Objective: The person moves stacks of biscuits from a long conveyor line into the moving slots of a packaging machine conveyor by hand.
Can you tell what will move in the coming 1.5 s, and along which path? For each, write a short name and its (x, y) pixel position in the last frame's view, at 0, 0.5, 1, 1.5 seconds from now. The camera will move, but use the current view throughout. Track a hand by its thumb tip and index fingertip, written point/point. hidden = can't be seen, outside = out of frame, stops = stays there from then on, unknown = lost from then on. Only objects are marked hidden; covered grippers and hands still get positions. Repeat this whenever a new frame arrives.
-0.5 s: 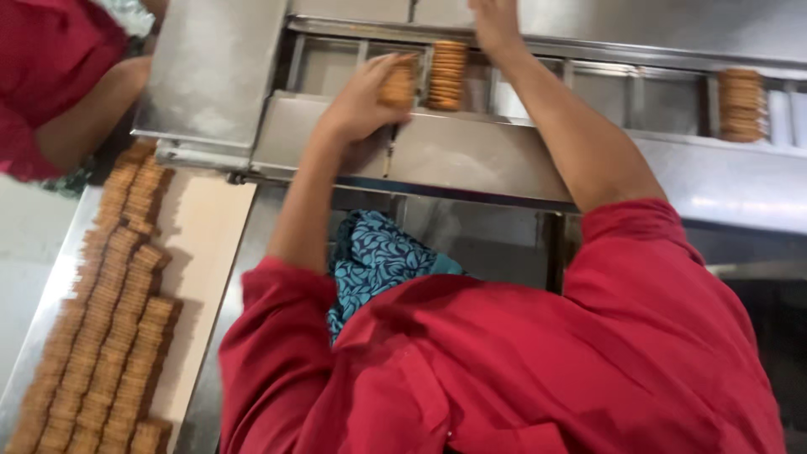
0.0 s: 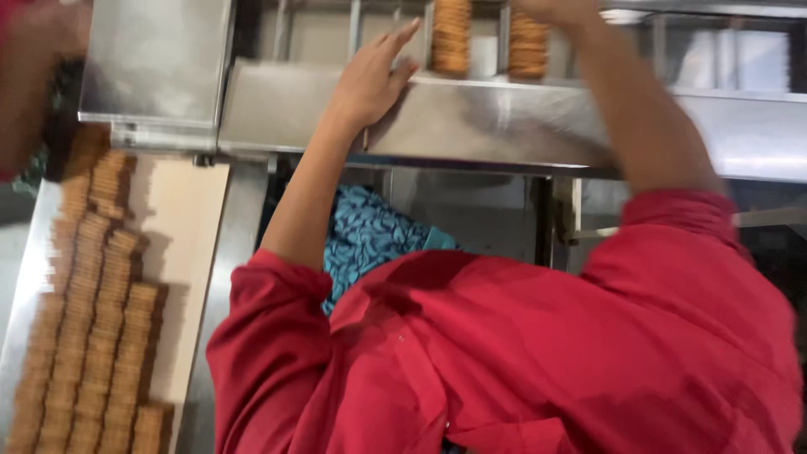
stack of round biscuits: (451, 37) (519, 58) (645, 46) (645, 46)
stack of round biscuits: (499, 49) (716, 50) stops
left hand: (408, 73)/(407, 31) (443, 127)/(448, 101) (439, 128)/(443, 105) (384, 184)/(385, 156)

